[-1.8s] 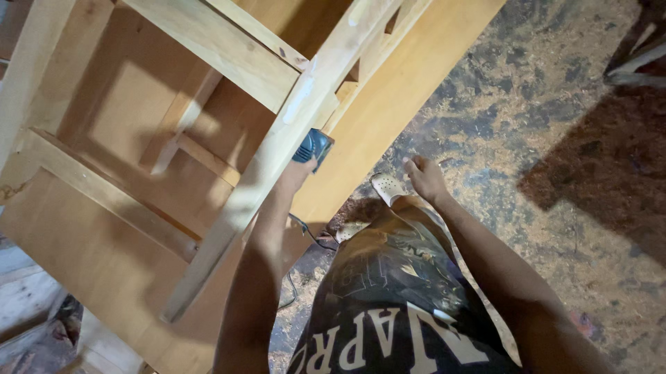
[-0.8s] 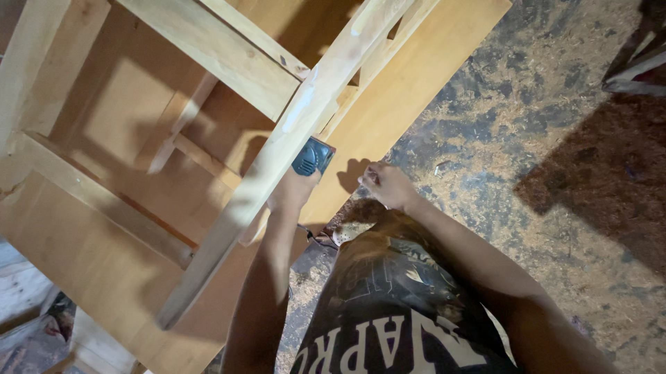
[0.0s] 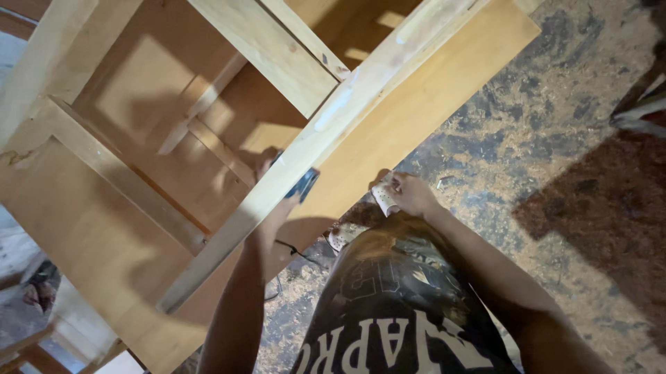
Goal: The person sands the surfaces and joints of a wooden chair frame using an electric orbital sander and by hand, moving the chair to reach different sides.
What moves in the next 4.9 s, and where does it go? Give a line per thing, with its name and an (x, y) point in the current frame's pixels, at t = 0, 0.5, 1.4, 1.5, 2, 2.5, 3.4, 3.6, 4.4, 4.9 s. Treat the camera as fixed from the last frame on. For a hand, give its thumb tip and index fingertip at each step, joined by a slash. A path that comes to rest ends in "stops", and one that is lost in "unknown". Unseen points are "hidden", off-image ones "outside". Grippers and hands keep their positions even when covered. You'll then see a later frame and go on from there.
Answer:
blue electric palm sander: (300, 185) (282, 200) (293, 194) (303, 183) (334, 165) (364, 162) (425, 120) (378, 161) (393, 141) (395, 140)
left hand: (295, 191)/(281, 157) (290, 196)/(262, 178) (304, 184)/(278, 170) (314, 175)/(291, 158) (349, 173)/(320, 164) (368, 174)/(356, 164) (359, 213)/(355, 199) (377, 212)/(367, 195) (408, 168)/(384, 147) (408, 163)/(391, 143)
right hand: (385, 185)/(393, 184) (383, 186)/(393, 187) (370, 202)/(379, 202) (373, 205)/(381, 201) (344, 195)/(353, 170) (368, 178)/(388, 138) (422, 135)/(449, 89) (368, 175)/(391, 128) (378, 144)/(405, 108) (380, 139)/(403, 115)

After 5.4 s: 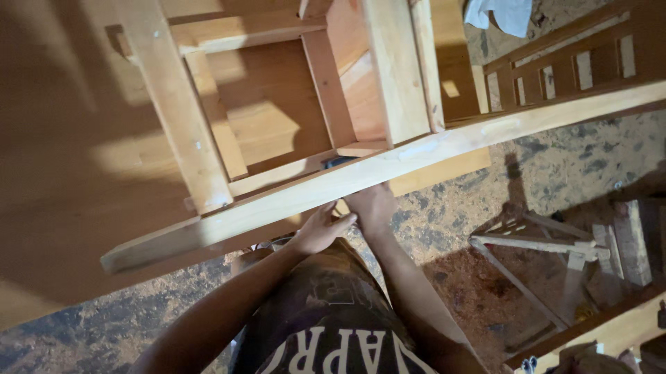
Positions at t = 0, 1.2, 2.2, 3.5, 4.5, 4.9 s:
blue electric palm sander: (337, 163) (387, 187) (411, 167) (471, 144) (465, 141) (500, 135)
left hand: (355, 217)/(341, 192) (287, 296)/(281, 237) (273, 230)/(241, 199) (253, 225)/(235, 203) (212, 245)/(207, 227) (213, 239)/(199, 208)
right hand: (346, 178)/(363, 179) (384, 192)/(417, 165) (402, 165)/(435, 143) (467, 148)/(503, 123) (461, 151)/(499, 125) (499, 141)/(528, 128)

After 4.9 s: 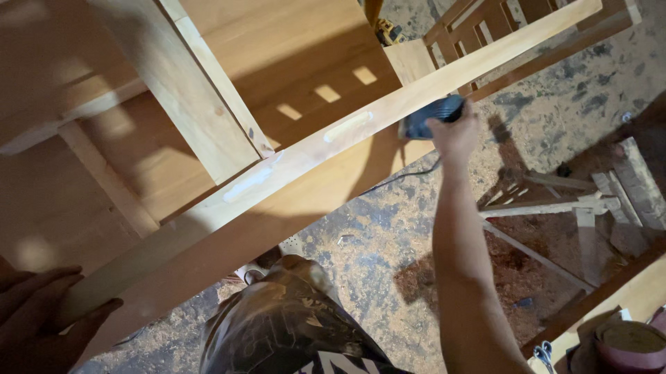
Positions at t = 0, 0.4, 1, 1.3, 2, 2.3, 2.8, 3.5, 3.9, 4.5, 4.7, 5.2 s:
blue electric palm sander: (432, 117) (439, 109) (358, 156) (332, 174) (237, 242) (185, 274) (160, 264) (180, 217) (170, 251) (211, 234) (207, 243) (208, 236)
left hand: (109, 307)/(78, 282) (104, 303)/(72, 285) (105, 289)/(70, 272) (97, 296)/(54, 278) (102, 300)/(54, 285) (95, 319)/(55, 285) (9, 365)/outside (16, 363)/outside (199, 276)/(150, 251) (197, 232)/(186, 197) (200, 262)/(187, 212) (203, 244)/(198, 213)
right hand: (432, 125)/(459, 103) (442, 118)/(473, 98) (356, 165)/(393, 139) (331, 184)/(365, 159) (231, 256)/(258, 217) (186, 286)/(182, 244) (151, 254)/(157, 217) (184, 226)/(196, 189) (171, 243)/(176, 222) (249, 262)/(258, 239) (272, 259)/(280, 240) (265, 257)/(274, 239)

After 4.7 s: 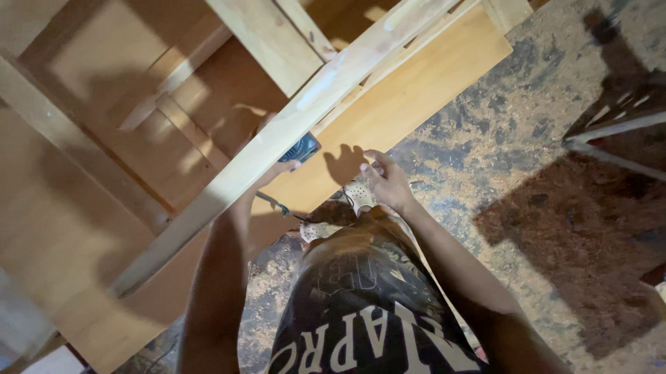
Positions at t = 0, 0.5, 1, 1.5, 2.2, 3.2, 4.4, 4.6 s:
blue electric palm sander: (301, 149) (300, 145) (302, 142) (301, 142) (299, 150) (288, 171) (195, 141) (187, 122)
left hand: (297, 167)/(281, 119) (297, 155)/(289, 122) (300, 153)/(287, 118) (301, 154)/(284, 116) (307, 169)/(279, 135) (293, 170)/(273, 154) (232, 199)/(210, 179) (246, 201)/(224, 188)
right hand: (362, 165)/(366, 151) (355, 165)/(360, 151) (355, 163)/(361, 148) (349, 157)/(356, 141) (348, 159)/(355, 142) (279, 167)/(276, 138) (194, 142)/(180, 117) (187, 122)/(170, 95)

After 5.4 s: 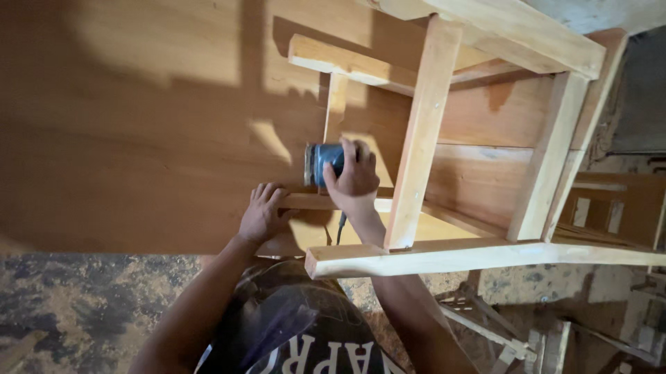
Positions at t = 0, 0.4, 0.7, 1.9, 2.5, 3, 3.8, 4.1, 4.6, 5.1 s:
blue electric palm sander: (329, 165) (329, 114) (329, 96) (333, 124) (321, 151) (326, 120) (354, 130) (348, 162) (336, 155) (342, 143)
right hand: (326, 164)/(342, 137) (325, 111)/(352, 82) (323, 92)/(350, 59) (328, 129)/(353, 97) (313, 154)/(327, 120) (327, 122)/(351, 90) (359, 131)/(383, 103) (350, 160)/(369, 130) (337, 156)/(353, 124) (345, 144)/(363, 112)

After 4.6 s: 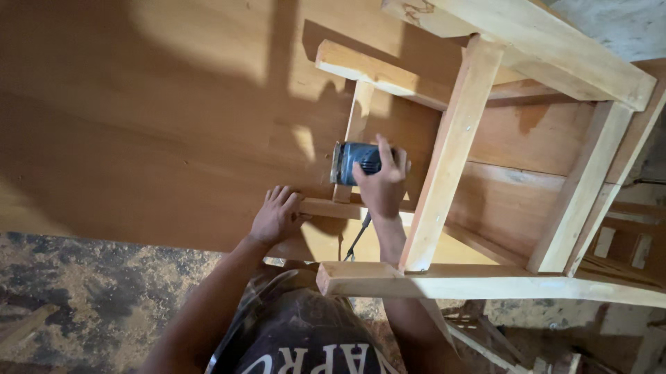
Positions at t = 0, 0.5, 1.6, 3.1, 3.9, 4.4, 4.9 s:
blue electric palm sander: (358, 164) (365, 152) (354, 104) (363, 186) (461, 350) (545, 294) (483, 248)
left hand: (308, 219)/(302, 198) (308, 219)/(302, 198) (310, 218)/(303, 197) (309, 219)/(303, 198) (302, 215)/(297, 194) (320, 238)/(337, 216) (365, 296)/(358, 252)
right hand: (359, 164)/(379, 135) (368, 153)/(390, 122) (351, 102)/(372, 67) (364, 194)/(384, 171) (466, 371)/(504, 341) (550, 312)/(626, 289) (502, 252)/(554, 221)

